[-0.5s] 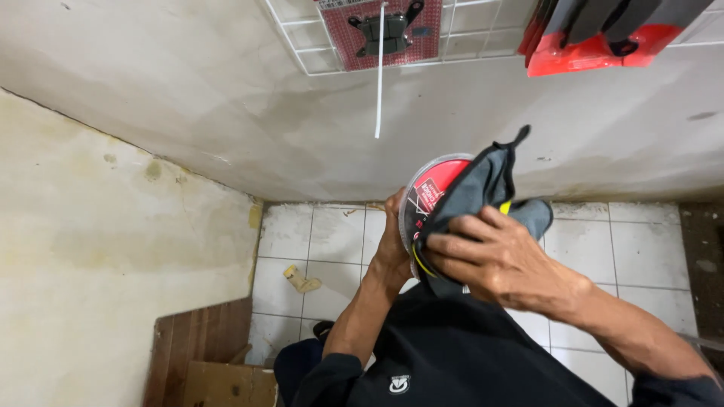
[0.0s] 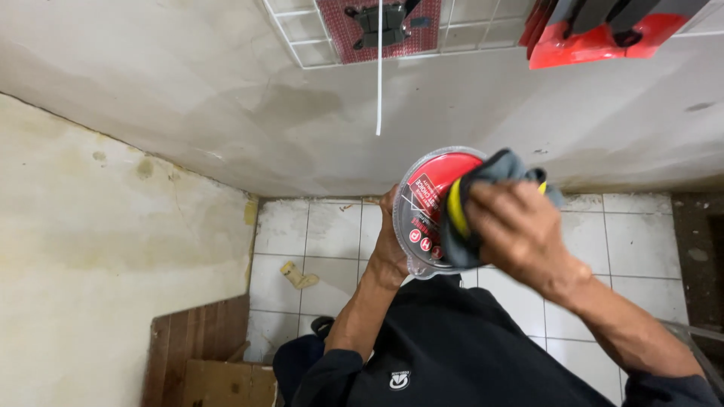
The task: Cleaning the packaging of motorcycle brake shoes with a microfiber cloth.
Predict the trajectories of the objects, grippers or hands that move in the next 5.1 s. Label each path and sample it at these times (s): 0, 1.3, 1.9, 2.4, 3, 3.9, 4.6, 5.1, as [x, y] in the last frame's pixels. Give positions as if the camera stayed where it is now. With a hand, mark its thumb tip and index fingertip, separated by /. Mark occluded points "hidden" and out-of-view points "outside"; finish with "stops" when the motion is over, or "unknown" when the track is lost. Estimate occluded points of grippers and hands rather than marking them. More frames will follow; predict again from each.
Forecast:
round clear brake shoe package with red label: [443, 210] [443, 210] [414, 186] [402, 188] [435, 229] [425, 208] [458, 179] [434, 173]
grey and yellow microfiber cloth: [486, 201] [471, 182] [485, 223] [477, 294] [483, 212] [476, 216] [523, 205] [515, 196]
left hand: [390, 191]/[425, 191] [397, 190]/[440, 179] [403, 185]/[388, 148] [385, 184]/[385, 150] [413, 232]/[438, 173] [399, 225]/[402, 161] [407, 172]/[402, 134] [386, 172]/[395, 125]
right hand: [471, 235]/[454, 221] [484, 161]/[480, 154] [484, 221]/[489, 216] [483, 286]/[470, 279] [471, 203]/[473, 209] [462, 204]/[473, 218] [504, 211]/[510, 211] [468, 225]/[481, 221]

